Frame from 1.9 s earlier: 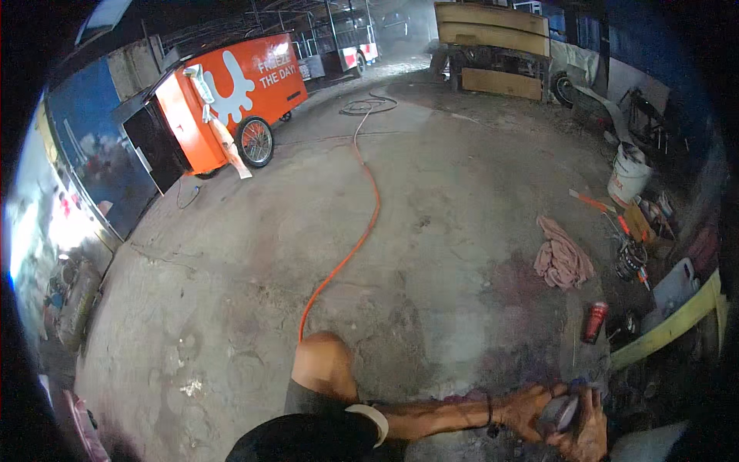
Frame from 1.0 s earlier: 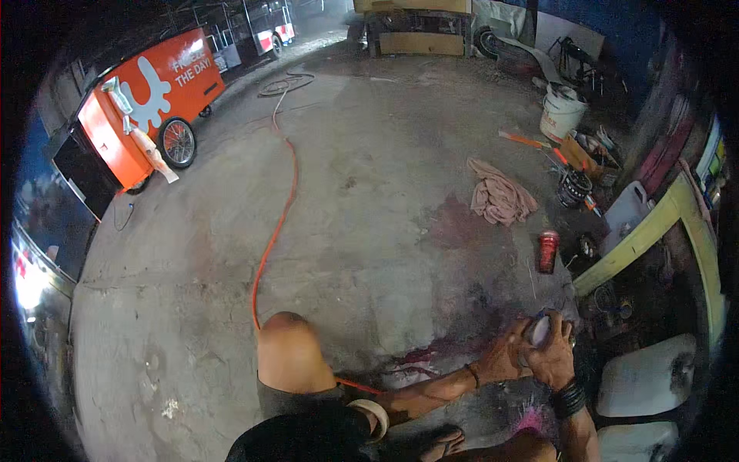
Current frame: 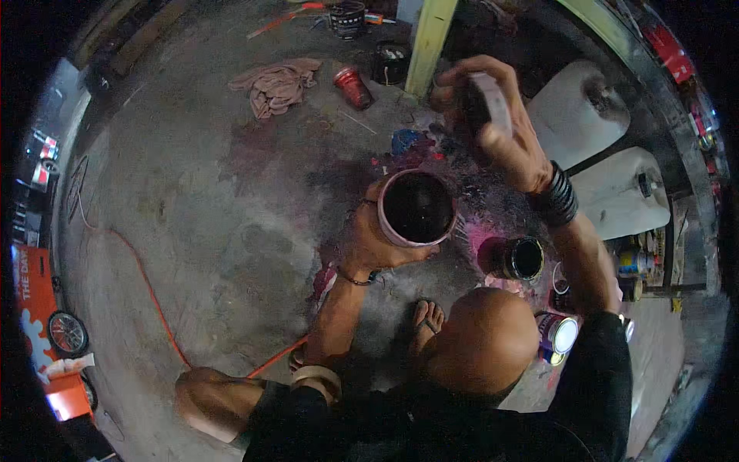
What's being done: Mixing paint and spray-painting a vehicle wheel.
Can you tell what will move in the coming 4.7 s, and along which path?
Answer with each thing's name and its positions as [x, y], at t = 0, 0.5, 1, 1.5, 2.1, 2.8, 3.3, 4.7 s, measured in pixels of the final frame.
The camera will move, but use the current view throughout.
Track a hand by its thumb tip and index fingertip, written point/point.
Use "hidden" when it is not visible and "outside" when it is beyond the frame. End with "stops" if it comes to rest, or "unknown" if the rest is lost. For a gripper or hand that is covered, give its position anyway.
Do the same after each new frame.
spray gun with white cup: [416, 210] [396, 212] [411, 216] [442, 217] [448, 209] [440, 209] [445, 211] [393, 209]
pink-stained spray cup lid: [485, 106] [424, 253] [430, 271] stops
open can of black paint: [516, 258] [516, 258] [516, 257] [534, 237] [516, 180] [511, 169] [506, 158] [507, 238]
left hand: [433, 252]/[408, 181] [413, 259]/[398, 196] [421, 254]/[415, 198] [454, 257]/[432, 187] [460, 245]/[435, 178] [461, 247]/[433, 172] [463, 248]/[436, 174] [411, 255]/[390, 192]
right hand: [474, 151]/[463, 85] [408, 264]/[439, 237] [491, 270]/[533, 269] [506, 244]/[557, 233] [520, 221]/[550, 146] [523, 195]/[505, 143] [514, 188]/[474, 170] [452, 287]/[487, 267]

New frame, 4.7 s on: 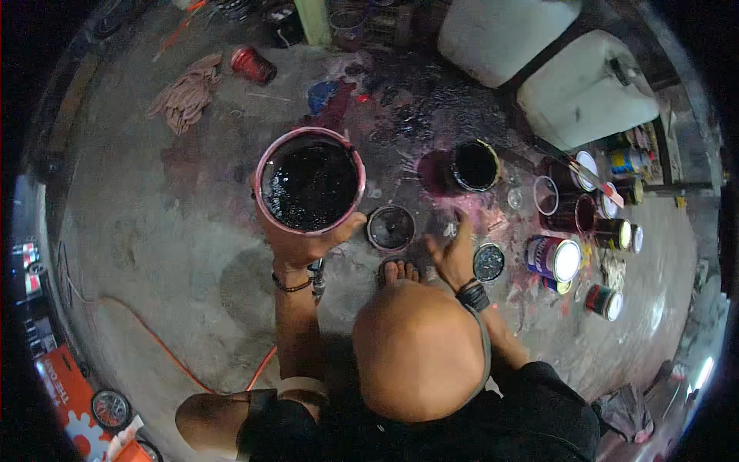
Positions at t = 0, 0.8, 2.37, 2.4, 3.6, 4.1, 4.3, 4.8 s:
pink-stained spray cup lid: [390, 228] [357, 136] hidden hidden hidden hidden hidden hidden
left hand: [349, 224]/[295, 168] [368, 212]/[299, 142] unknown
right hand: [421, 238]/[455, 205] [362, 203]/[414, 115] unknown

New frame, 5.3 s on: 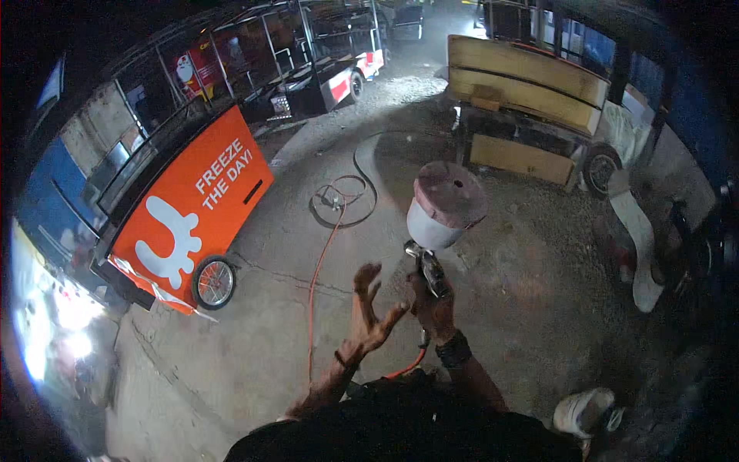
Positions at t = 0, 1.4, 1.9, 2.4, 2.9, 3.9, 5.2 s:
spray gun with white cup: [430, 240] [407, 53] [404, 56] [402, 53] [393, 53] [382, 44] [377, 51]
pink-stained spray cup lid: [450, 193] [414, 36] [407, 44] [407, 43] [398, 44] [386, 37] [379, 47]
orange air hose: [312, 318] [379, 221] [377, 184] [373, 162] [376, 148] [385, 72] [389, 79]
left hand: [406, 310]/[371, 268] [365, 196]/[362, 202] [368, 161]/[367, 166] [366, 137]/[364, 142] [364, 127]/[361, 130] [374, 61]/[377, 64] [382, 61]/[383, 62]
right hand: [412, 279]/[415, 263] [404, 61]/[402, 69] [403, 60]/[403, 62] [401, 58]/[400, 61] [393, 56]/[392, 57] [381, 47]/[381, 49] [376, 52]/[376, 54]

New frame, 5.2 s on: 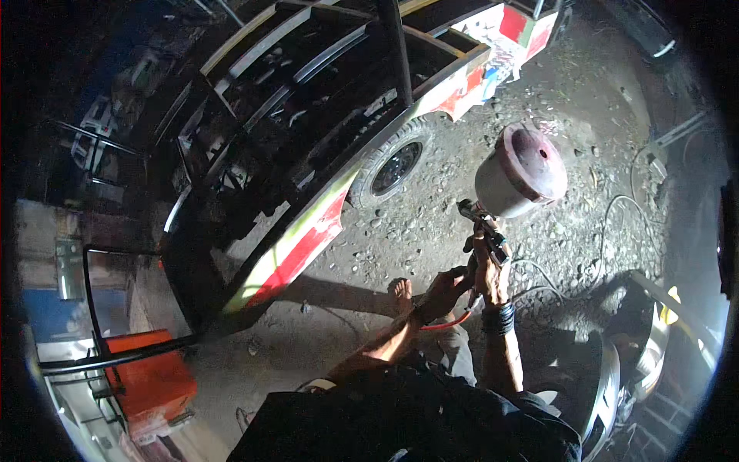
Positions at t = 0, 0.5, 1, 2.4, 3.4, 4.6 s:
spray gun with white cup: [492, 208] [501, 183] [470, 192] [442, 192] [442, 201] [456, 194]
pink-stained spray cup lid: [535, 163] [540, 139] [497, 164] [456, 166] [460, 178] [478, 175]
orange air hose: [445, 325] [446, 315] [413, 289] [417, 277] [415, 278] [438, 253]
left hand: [470, 280]/[474, 276] [429, 328]/[421, 329] [371, 298]/[365, 299] [402, 272]/[394, 265] stops
right hand: [476, 234]/[475, 225] [491, 207]/[488, 206] [458, 204]/[456, 207] [439, 207]/[437, 206] [436, 213]/[433, 213] [452, 204]/[446, 208]

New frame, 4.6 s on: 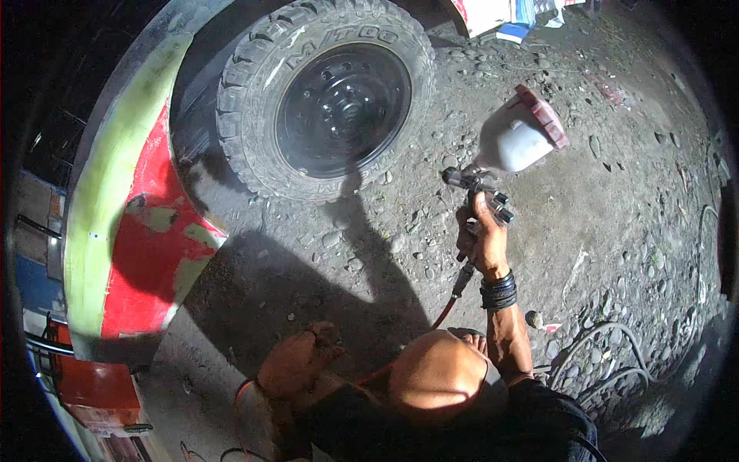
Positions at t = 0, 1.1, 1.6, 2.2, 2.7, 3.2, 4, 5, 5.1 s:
spray gun with white cup: [492, 169] [457, 159] [475, 138] [497, 150] [489, 128] [509, 142] [492, 100] [471, 81] [467, 81]
pink-stained spray cup lid: [542, 115] [486, 69] [524, 60] [537, 102] [549, 67] [556, 93] [557, 36] [522, 11] [517, 9]
orange air hose: [439, 320] [375, 376] [381, 372] [452, 319] [407, 343] [413, 342] [399, 338] [400, 329] [395, 329]
right hand: [480, 194]/[468, 207] [449, 196]/[447, 190] [460, 173]/[452, 179] [487, 171]/[477, 182] [481, 157]/[469, 166] [493, 162]/[483, 168] [478, 133]/[467, 135] [449, 119]/[450, 112] [452, 119]/[450, 119]

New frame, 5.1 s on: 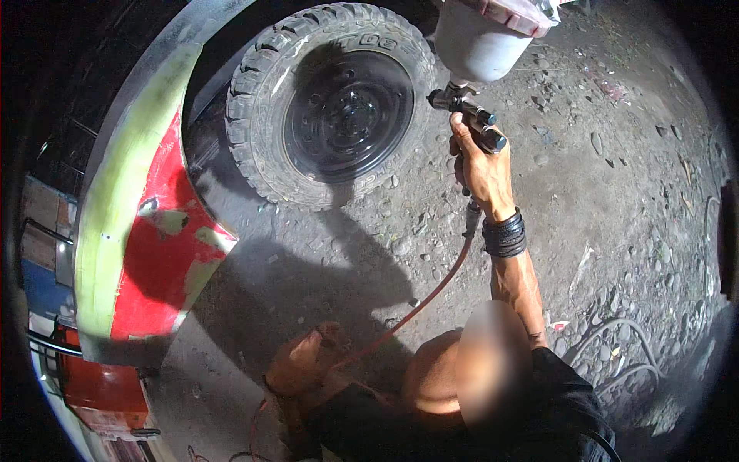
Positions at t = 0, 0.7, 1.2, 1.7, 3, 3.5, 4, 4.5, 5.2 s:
spray gun with white cup: [468, 83] [468, 142] [469, 163] [397, 198] [401, 177] [437, 165] [476, 134] [450, 157] [448, 155]
pink-stained spray cup lid: [510, 12] [482, 70] [489, 102] [397, 126] [414, 95] [445, 100] [496, 65] [455, 91] [460, 92]
orange air hose: [404, 323] [397, 365] [397, 358] [394, 367] [394, 369] [398, 362] [404, 335] [404, 352] [403, 361]
left hand: [343, 354]/[336, 328] [339, 352]/[335, 330] [336, 359]/[344, 346] [335, 360]/[332, 337] [340, 362]/[341, 340] [343, 361]/[332, 337] [341, 356]/[335, 334] [341, 355]/[337, 333] [337, 356]/[340, 346]
right hand: [455, 120]/[454, 120] [460, 171]/[461, 182] [456, 190]/[456, 201] [396, 229]/[402, 204] [401, 209]/[401, 214] [431, 193]/[433, 202] [467, 165]/[466, 167] [443, 187]/[447, 179] [440, 185]/[443, 198]

